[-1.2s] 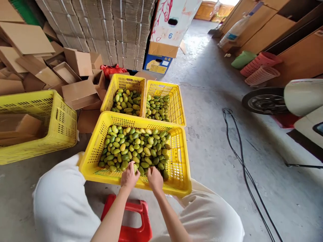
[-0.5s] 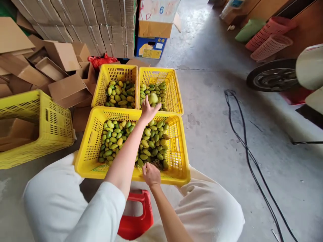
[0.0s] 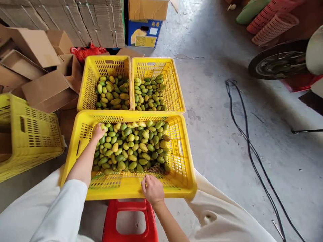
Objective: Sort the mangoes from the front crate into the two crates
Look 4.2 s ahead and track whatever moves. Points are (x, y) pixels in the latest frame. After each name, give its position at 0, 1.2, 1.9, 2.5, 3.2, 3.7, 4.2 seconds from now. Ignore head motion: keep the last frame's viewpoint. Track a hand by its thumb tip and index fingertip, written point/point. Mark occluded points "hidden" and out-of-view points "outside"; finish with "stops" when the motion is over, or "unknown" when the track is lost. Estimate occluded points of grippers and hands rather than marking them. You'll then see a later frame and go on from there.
large yellow-green mango: hidden (107, 161) (119, 177) (121, 180) (120, 177) (117, 173) (103, 164)
left hand: (105, 129)/(104, 125) (111, 166)/(109, 158) (120, 177)/(118, 167) (120, 180)/(120, 169) (119, 178)/(119, 168) (117, 173)/(115, 164) (104, 161)/(102, 156)
right hand: (146, 176)/(144, 182) (144, 176)/(143, 180) (123, 140)/(120, 140) (110, 132)/(109, 128) (109, 134)/(108, 132) (133, 144)/(133, 151) unknown

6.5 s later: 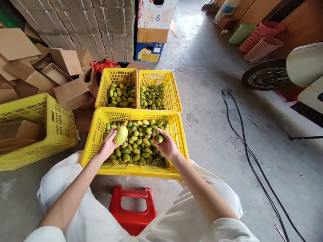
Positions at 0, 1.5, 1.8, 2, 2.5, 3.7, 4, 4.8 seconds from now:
large yellow-green mango: (121, 135) (119, 144) (118, 144) (120, 143) (119, 142) (120, 143) stops
small dark green mango: (159, 138) (151, 136) (151, 136) (151, 137) (154, 142) (155, 136) (152, 135) (158, 137)
left hand: (118, 130)/(120, 129) (121, 141)/(120, 137) (121, 132)/(122, 137) (122, 135)/(124, 135) (124, 140)/(123, 135) (116, 134)/(121, 134) (122, 140)/(126, 138) (124, 141)/(127, 135)
right hand: (158, 130)/(157, 131) (152, 138)/(149, 130) unknown

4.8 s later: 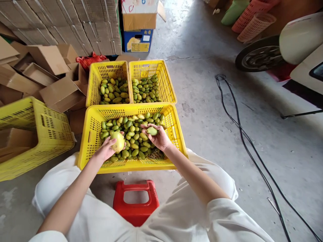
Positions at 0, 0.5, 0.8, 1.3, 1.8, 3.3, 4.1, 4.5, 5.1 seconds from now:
large yellow-green mango: (117, 141) (106, 138) (113, 134) (107, 137) (114, 135) (104, 138) (105, 136) (111, 133) (105, 133)
small dark green mango: (152, 131) (156, 134) (156, 132) (154, 130) (150, 126) (160, 118) (163, 126) (157, 122) (158, 121)
left hand: (117, 139)/(120, 132) (104, 128)/(106, 131) (111, 129)/(110, 128) (109, 130)/(108, 129) (112, 129)/(112, 126) (99, 124)/(108, 131) (105, 128)/(105, 128) (103, 128)/(106, 123) (103, 125)/(105, 124)
right hand: (150, 126)/(150, 126) (152, 122)/(154, 127) (153, 123)/(153, 123) (150, 124)/(150, 123) (149, 126)/(151, 120) (157, 118)/(158, 115) (160, 117)/(162, 117) (156, 122)/(157, 114) (157, 127)/(158, 115)

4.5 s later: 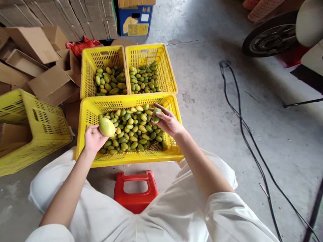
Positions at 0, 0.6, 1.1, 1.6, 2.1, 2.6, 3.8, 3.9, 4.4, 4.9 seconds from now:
large yellow-green mango: (107, 127) (100, 127) (101, 128) (103, 129) (107, 127) (101, 128) (104, 126) (106, 125) (99, 129) (99, 130)
small dark green mango: (156, 114) (157, 112) (160, 115) (157, 116) (156, 117) (156, 116) (157, 120) (154, 119) (160, 122) (157, 123)
left hand: (98, 122)/(102, 117) (98, 119)/(101, 118) (97, 116)/(102, 120) (102, 118)/(101, 122) (103, 122)/(103, 118) (106, 124)/(102, 121) (99, 118)/(102, 119) (100, 120)/(101, 118) (95, 120)/(101, 121) (96, 118)/(101, 121)
right hand: (155, 114)/(156, 105) (156, 119)/(157, 106) (159, 104)/(156, 112) (155, 115)/(155, 106) (153, 117)/(153, 110) (155, 111)/(150, 110) (153, 111)/(154, 114) (153, 112)/(152, 112) (154, 112)/(152, 115) (153, 115)/(149, 113)

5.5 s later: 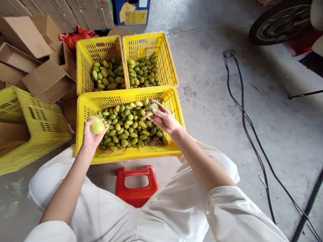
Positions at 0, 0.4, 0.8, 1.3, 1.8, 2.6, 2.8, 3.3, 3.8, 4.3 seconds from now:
large yellow-green mango: (97, 126) (101, 128) (104, 122) (100, 126) (105, 124) (110, 124) (104, 126) (101, 124) stops
small dark green mango: (152, 109) (156, 112) (154, 110) (159, 118) (150, 114) (153, 113) (149, 113) (157, 113) (153, 109) (158, 112)
left hand: (95, 115)/(96, 117) (99, 118)/(101, 119) (99, 115)/(103, 115) (97, 116)/(101, 117) (102, 118)/(104, 117) (104, 119)/(106, 116) (101, 116)/(105, 118) (95, 116)/(99, 115) (102, 118)/(101, 118) (94, 114)/(100, 118)
right hand: (151, 111)/(152, 101) (155, 112)/(156, 105) (156, 109)/(152, 103) (152, 109)/(156, 108) (151, 109)/(151, 106) (154, 110)/(153, 105) (151, 109)/(149, 105) (154, 101)/(153, 110) (156, 106)/(152, 102) (154, 112)/(157, 105)

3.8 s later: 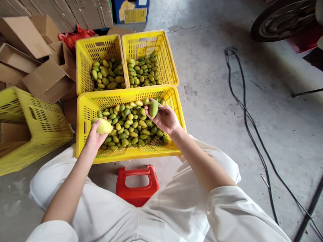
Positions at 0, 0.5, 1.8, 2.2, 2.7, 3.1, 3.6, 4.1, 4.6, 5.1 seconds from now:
large yellow-green mango: (102, 126) (101, 126) (101, 122) (99, 123) (98, 126) (100, 124) (104, 125) (106, 127) (110, 127) (109, 123)
small dark green mango: (153, 108) (158, 111) (158, 115) (157, 116) (159, 114) (159, 112) (156, 111) (155, 113) (152, 112) (158, 114)
left hand: (101, 118)/(101, 118) (94, 114)/(100, 118) (94, 115)/(100, 115) (91, 114)/(98, 117) (93, 116)/(98, 117) (93, 114)/(100, 117) (99, 113)/(101, 118) (107, 117)/(104, 120) (108, 120)/(109, 119) (107, 119)/(104, 120)
right hand: (156, 106)/(152, 102) (154, 111)/(157, 105) (154, 103)/(150, 108) (154, 103)/(150, 108) (155, 102)/(152, 107) (158, 98)/(153, 106) (155, 103)/(151, 103) (152, 103)/(152, 106) (151, 108)/(148, 100) (153, 101)/(154, 109)

